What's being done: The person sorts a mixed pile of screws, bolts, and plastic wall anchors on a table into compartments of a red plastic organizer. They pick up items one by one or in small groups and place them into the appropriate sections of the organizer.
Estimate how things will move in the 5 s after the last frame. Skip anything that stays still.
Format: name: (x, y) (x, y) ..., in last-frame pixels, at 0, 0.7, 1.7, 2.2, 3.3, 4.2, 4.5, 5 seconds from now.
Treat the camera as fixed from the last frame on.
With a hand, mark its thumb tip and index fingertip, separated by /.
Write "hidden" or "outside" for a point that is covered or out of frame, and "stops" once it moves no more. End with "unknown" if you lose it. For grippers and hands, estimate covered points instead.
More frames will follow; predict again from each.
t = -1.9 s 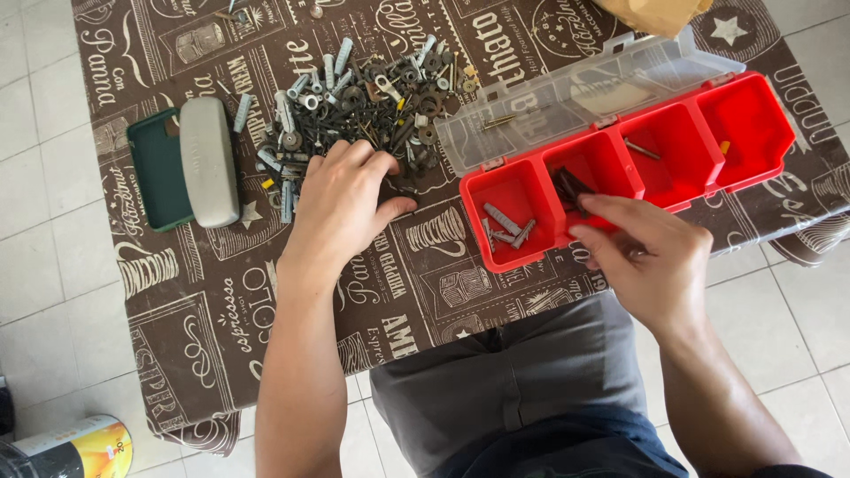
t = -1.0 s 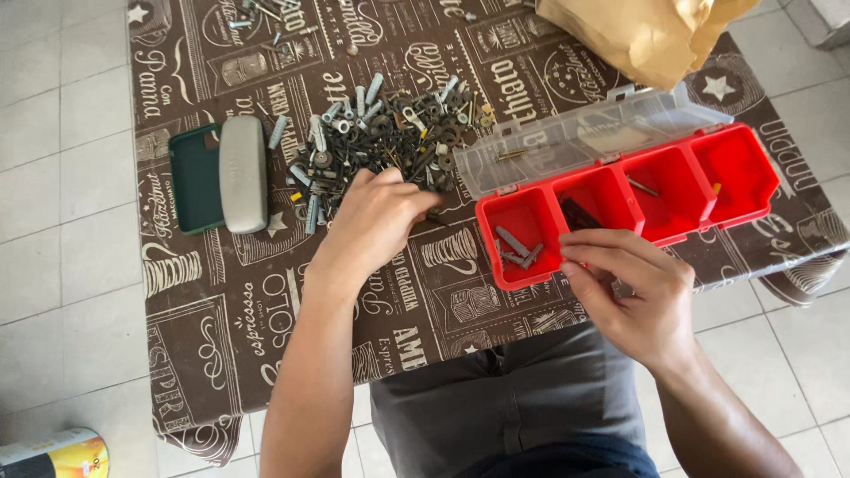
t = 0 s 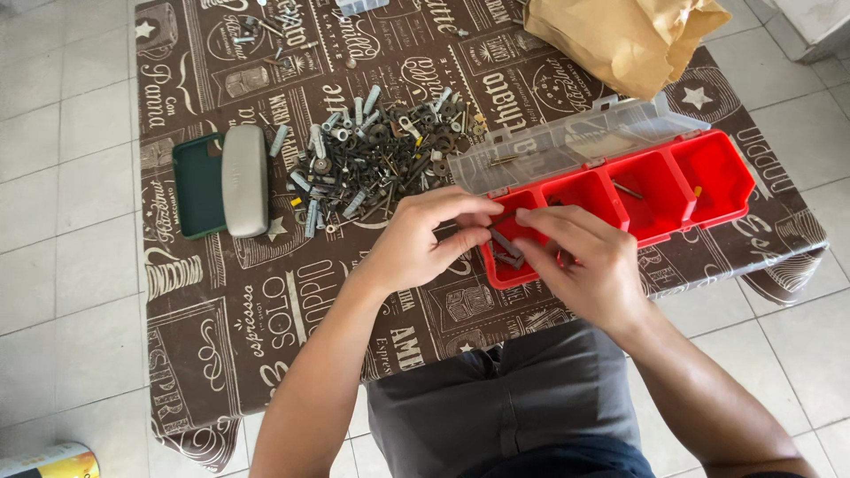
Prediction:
black screw: (489, 223) (585, 208) hidden hidden hidden hidden hidden hidden
left hand: (488, 237)/(504, 209) (409, 188)/(407, 184) (414, 203)/(424, 192) (445, 213)/(431, 199) (508, 252)/(507, 253) (377, 154)/(375, 167) (403, 175)/(387, 190) (383, 214)/(372, 220)
right hand: (523, 237)/(518, 214) (610, 210)/(610, 209) (587, 229)/(588, 219) (581, 232)/(582, 225) (515, 255)/(511, 244) (637, 216)/(642, 209) (583, 193)/(591, 195) (488, 209)/(488, 206)

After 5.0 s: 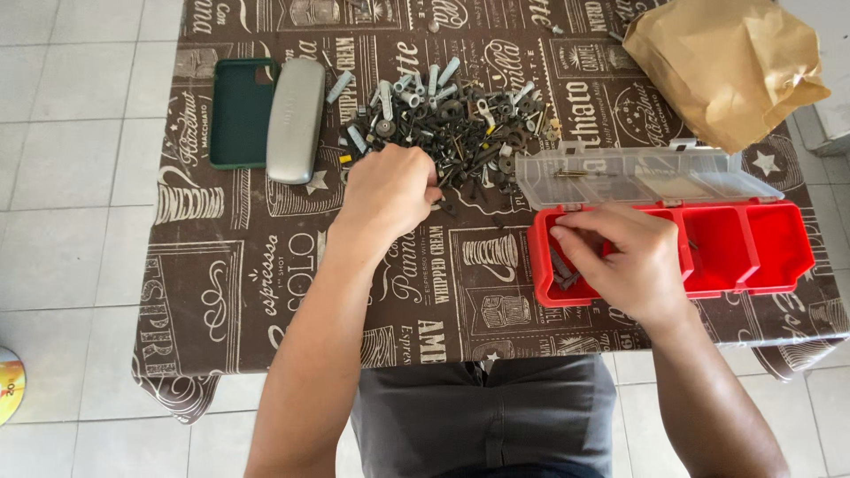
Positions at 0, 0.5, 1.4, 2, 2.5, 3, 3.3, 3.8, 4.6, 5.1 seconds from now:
long brass screw: hidden hidden hidden hidden hidden hidden hidden (551, 125) (534, 174) (551, 183)
left hand: (431, 197)/(417, 201) (425, 186)/(415, 203) (547, 200)/(555, 191) (536, 175)/(542, 162) (461, 142)/(448, 139) (476, 176)/(464, 169) (478, 181)/(469, 176) (479, 178)/(472, 175) (521, 186)/(530, 183) (528, 198)/(528, 192)
right hand: (558, 224)/(560, 221) (552, 232)/(554, 226) (570, 177)/(566, 174) (547, 185)/(547, 178) (584, 178)/(578, 165) (551, 131)/(563, 118) (527, 130)/(542, 117) (544, 140)/(553, 120) (539, 179)/(540, 157) (568, 179)/(571, 166)

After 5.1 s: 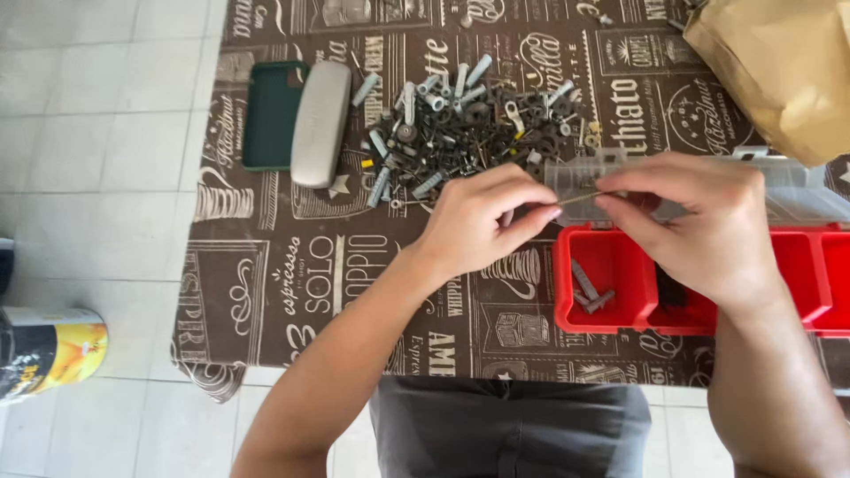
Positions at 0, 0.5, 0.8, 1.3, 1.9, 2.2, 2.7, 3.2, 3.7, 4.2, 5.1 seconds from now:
long brass screw: (579, 198) (575, 194) (568, 202) (620, 170) (607, 183) hidden hidden hidden hidden hidden hidden
left hand: (553, 213)/(554, 206) (549, 199)/(547, 199) (549, 202)/(545, 200) (525, 177)/(524, 168) (496, 171)/(488, 165) (495, 192)/(487, 179) (493, 187)/(482, 185) (499, 188)/(494, 180) (525, 172)/(529, 171) (548, 186)/(551, 168) (558, 203)/(560, 173)
right hand: (599, 195)/(602, 182) (588, 200)/(597, 185) (574, 213)/(582, 204) (636, 170)/(639, 169) (620, 180)/(635, 171) (607, 189)/(617, 181) (606, 188)/(619, 179) (605, 188)/(615, 176) (572, 212)/(587, 162) (581, 198)/(574, 198) (581, 190)/(573, 189)

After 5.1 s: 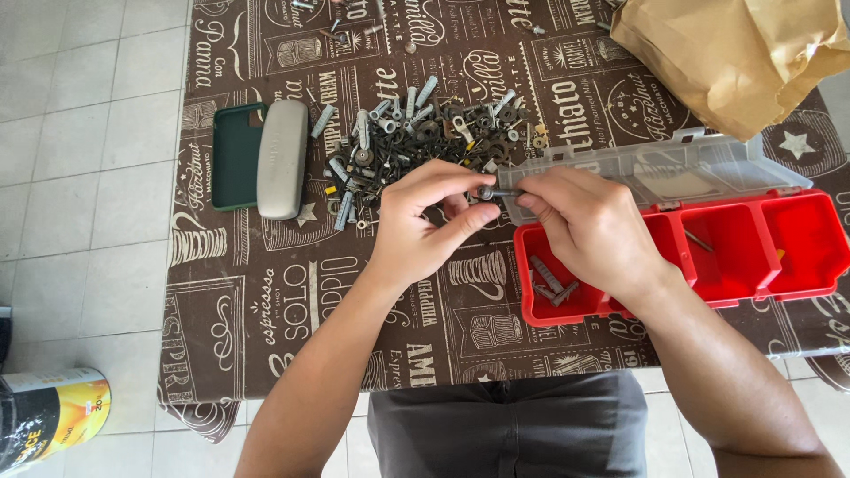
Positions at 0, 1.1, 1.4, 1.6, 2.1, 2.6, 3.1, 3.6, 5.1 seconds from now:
dark bolt with washer: (498, 193) (502, 221) (500, 232) (501, 221) (499, 238) (680, 220) (767, 258) (706, 252) hidden
left hand: (499, 207)/(496, 180) (508, 232)/(509, 209) (514, 244)/(515, 218) (503, 234)/(503, 208) (508, 246)/(512, 221) (504, 226)/(508, 209) (504, 226)/(508, 219) (501, 223)/(506, 217) (468, 207)/(467, 196)
right hand: (523, 192)/(517, 192) (511, 204)/(503, 216) (508, 211)/(501, 225) (509, 209)/(506, 218) (502, 241)/(505, 238) (661, 226)/(667, 215) (752, 265)/(785, 242) (724, 276)/(738, 254) (672, 277)/(674, 277)

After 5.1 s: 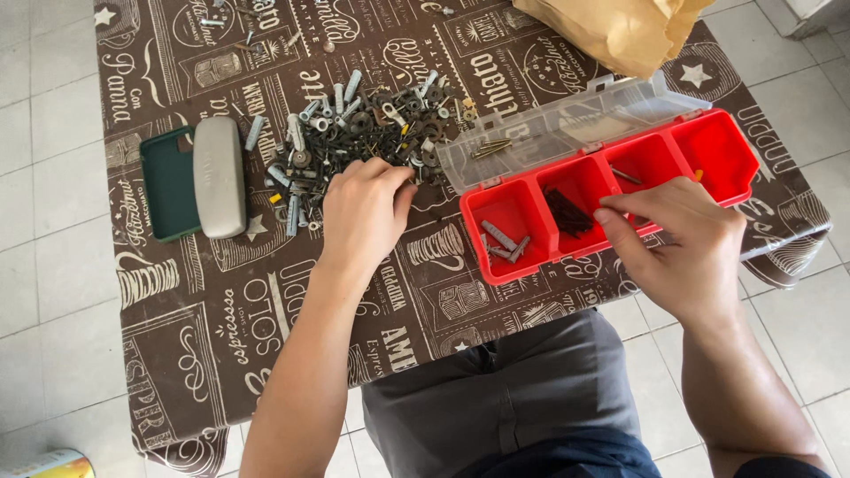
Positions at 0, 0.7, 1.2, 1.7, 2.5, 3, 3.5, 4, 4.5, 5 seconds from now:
black screw: hidden hidden hidden hidden hidden (476, 211) (562, 161) (570, 191) hidden hidden
short black screw: hidden hidden hidden hidden hidden hidden hidden (429, 209) (447, 206) (459, 199)
left hand: (413, 185)/(411, 175) (424, 198)/(412, 181) (435, 198)/(424, 192) (420, 199)/(420, 193) (406, 169)/(406, 169) (464, 208)/(472, 209) (426, 187)/(425, 169) (422, 216)/(428, 206) (435, 206)/(444, 203) (446, 204)/(456, 198)
right hand: (604, 205)/(605, 205) (564, 221)/(567, 216) (558, 222)/(562, 221) (545, 228)/(549, 226) (534, 233)/(538, 231) (487, 233)/(491, 211) (573, 171)/(579, 167) (578, 201)/(580, 194) (569, 207)/(570, 203) (501, 233)/(505, 211)

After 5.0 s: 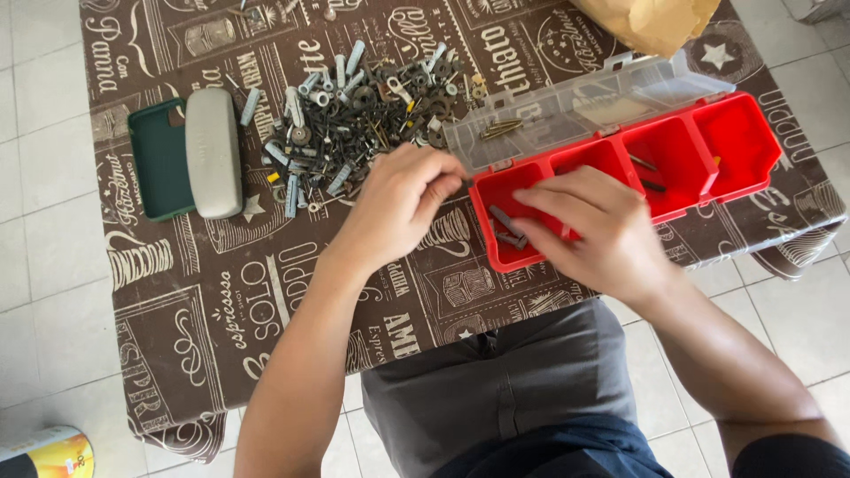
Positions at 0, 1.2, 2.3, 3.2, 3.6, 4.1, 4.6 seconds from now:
short black screw: (467, 183) (527, 117) (576, 97) stops
long thin silver nail: hidden hidden hidden hidden (373, 128) (429, 133) (511, 166)
left hand: (454, 188)/(465, 181) (399, 173)/(386, 158) (437, 144)/(443, 144) (370, 124)/(363, 122) (377, 131)/(368, 124) (424, 136)/(427, 135) (482, 179)/(489, 173)
right hand: (513, 220)/(519, 197) (529, 117)/(529, 109) (601, 162)/(585, 151) (582, 147)/(574, 139) (583, 133)/(576, 124) (560, 142)/(559, 133) (536, 157)/(539, 147)

